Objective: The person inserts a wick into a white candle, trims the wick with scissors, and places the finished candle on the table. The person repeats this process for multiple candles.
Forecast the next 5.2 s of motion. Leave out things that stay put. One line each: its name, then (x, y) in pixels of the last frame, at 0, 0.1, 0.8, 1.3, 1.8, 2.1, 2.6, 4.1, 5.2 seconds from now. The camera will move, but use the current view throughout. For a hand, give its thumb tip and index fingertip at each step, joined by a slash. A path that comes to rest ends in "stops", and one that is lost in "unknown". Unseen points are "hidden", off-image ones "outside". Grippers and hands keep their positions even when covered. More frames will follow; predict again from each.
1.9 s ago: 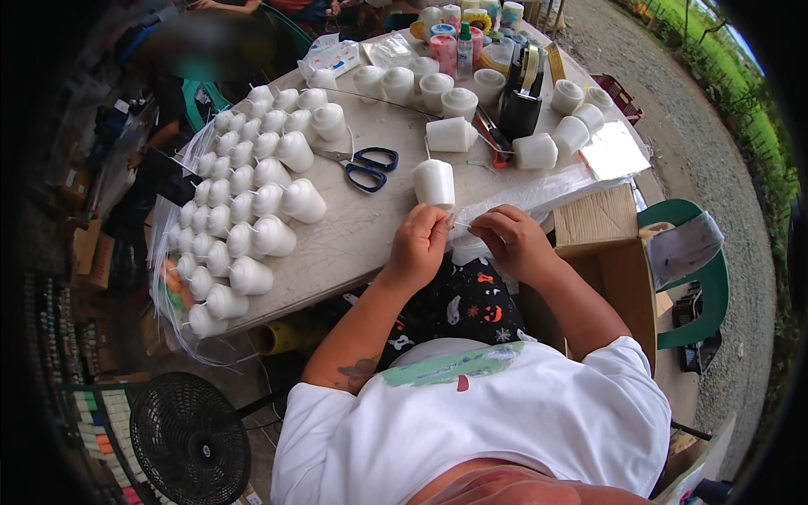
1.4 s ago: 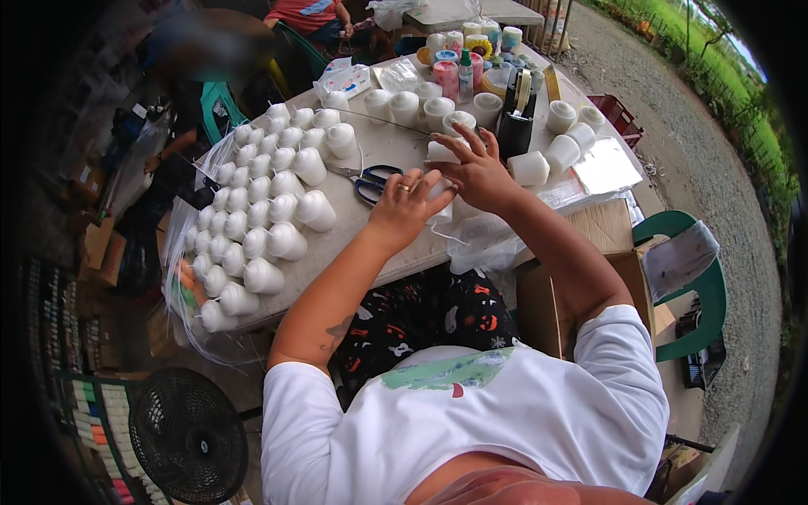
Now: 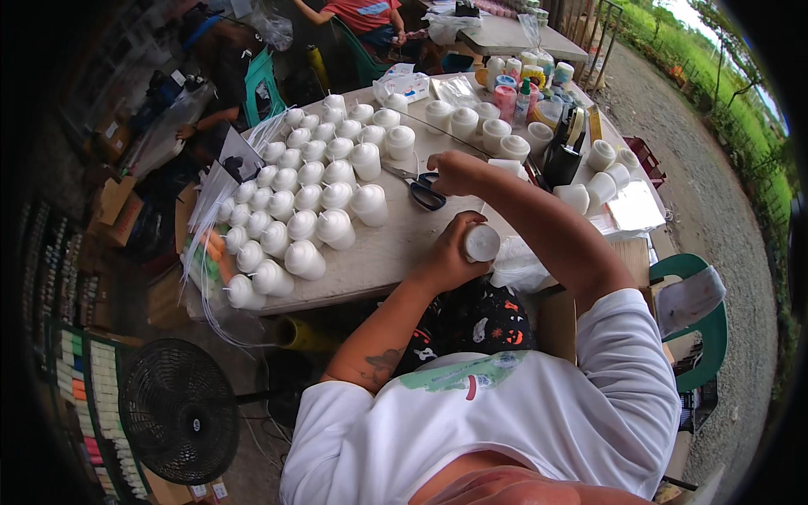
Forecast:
blue-handled scissors: (415, 183) (413, 178) (558, 219) (664, 255) (644, 252) (552, 221) (499, 276) (418, 183) (409, 172)
white candle: (480, 242) (478, 244) (479, 237) (483, 219) (484, 208) (491, 211) (395, 209) (365, 235) (365, 235)
white candle: (508, 169) (508, 169) (508, 169) (508, 169) (508, 169) (508, 169) (508, 169) (508, 169) (506, 193)
left hand: (490, 262)/(478, 218) (486, 264)/(482, 219) (488, 255)/(482, 217) (492, 236)/(483, 195) (491, 226)/(480, 185) (500, 228)/(492, 184) (407, 202)/(399, 192) (444, 270)/(436, 261) (470, 239)/(466, 226)
right hand: (437, 187)/(431, 169) (433, 192)/(429, 170) (546, 254)/(536, 204) (611, 247)/(654, 200) (581, 245)/(626, 207) (513, 249)/(525, 198) (508, 284)/(480, 286) (418, 195)/(424, 191) (506, 230)/(488, 206)

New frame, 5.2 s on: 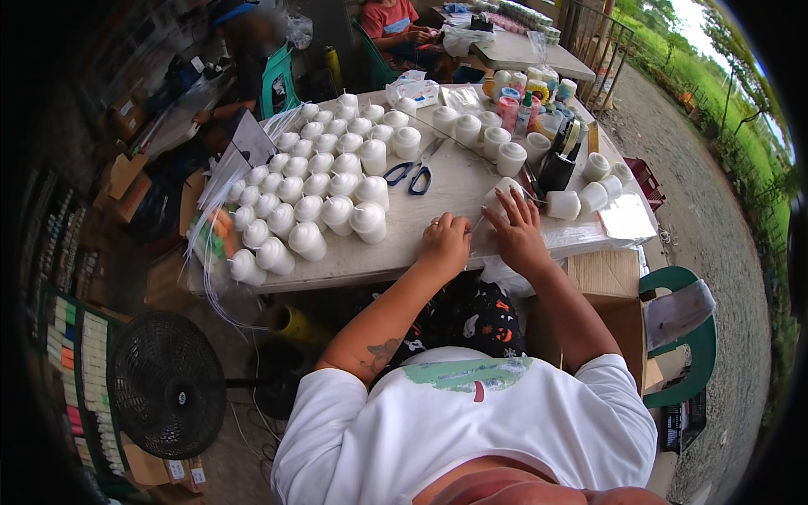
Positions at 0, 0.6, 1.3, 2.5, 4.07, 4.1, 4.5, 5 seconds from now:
left hand: (467, 237)/(464, 225) (448, 250)/(457, 240) (467, 247)/(463, 246) (508, 228)/(507, 228) (499, 228)/(504, 219) stops
right hand: (502, 231)/(486, 207) (467, 270)/(462, 251) (476, 255)/(476, 242) (519, 238)/(521, 233) (510, 229)/(507, 229) stops

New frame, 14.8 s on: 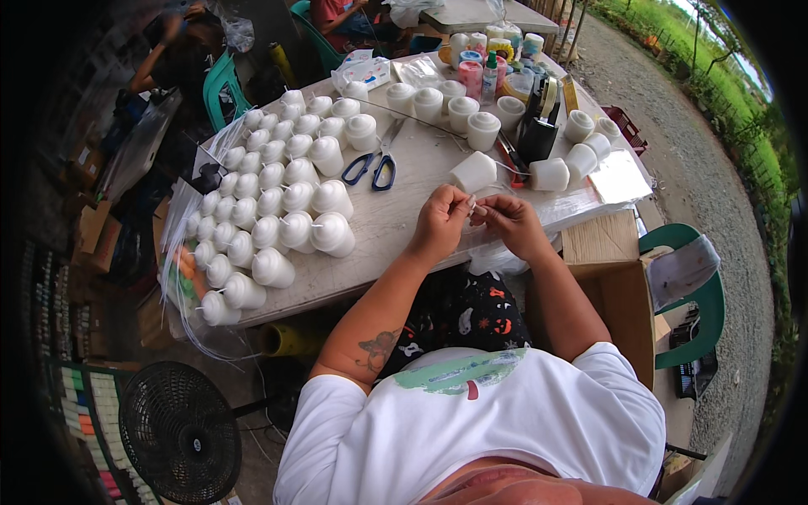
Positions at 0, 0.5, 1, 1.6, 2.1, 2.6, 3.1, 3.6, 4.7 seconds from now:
blue-handled scissors: (377, 157) (377, 157) (377, 157) (377, 157) (377, 157) (377, 157) (384, 177) (426, 140) (561, 217)
white candle: (473, 172) (473, 172) (473, 172) (475, 171) (444, 199) (432, 219) (447, 236) (453, 231) (489, 205)
left hand: (471, 200)/(468, 205) (469, 198)/(465, 207) (469, 199)/(465, 202) (468, 188)/(451, 159) (451, 218)/(435, 178) (442, 240)/(417, 205) (448, 255)/(443, 214) (470, 246)/(453, 206) (493, 223)/(488, 177)
right hand: (479, 208)/(471, 207) (484, 215)/(483, 205) (489, 217)/(487, 211) (517, 189)/(516, 170) (506, 180)/(499, 176) (474, 165)/(469, 163) (376, 174)/(402, 167) (435, 136)/(424, 138) (525, 243)/(539, 203)

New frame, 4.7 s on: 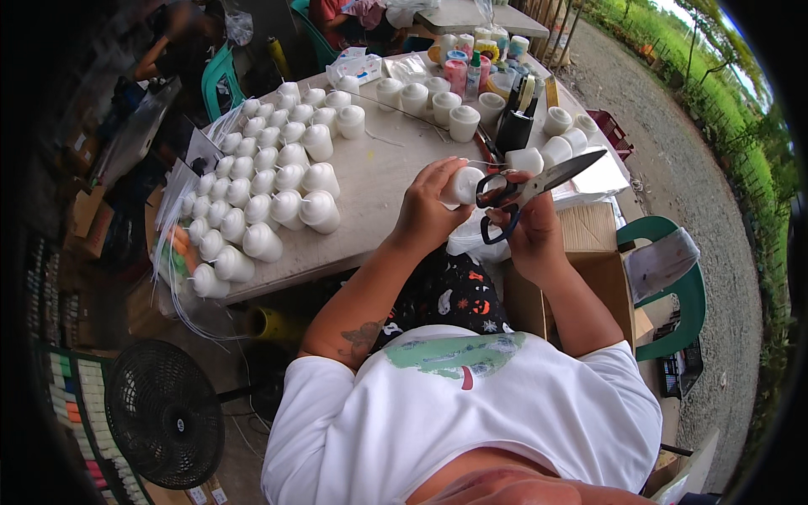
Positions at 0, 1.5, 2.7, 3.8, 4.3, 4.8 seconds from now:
blue-handled scissors: (526, 192) (426, 205) (401, 197) stops
white candle: (463, 186) hidden (352, 146) stops
left hand: (468, 204)/(464, 161) (362, 153)/(362, 148) (509, 194)/(508, 192) (536, 210)/(536, 214) (530, 219)/(529, 216) (525, 209)/(521, 207)
right hand: (495, 219)/(508, 181) (440, 223)/(438, 199) (527, 210)/(531, 196) (541, 220)/(543, 216) (548, 221)/(548, 216) (535, 219)/(528, 217)

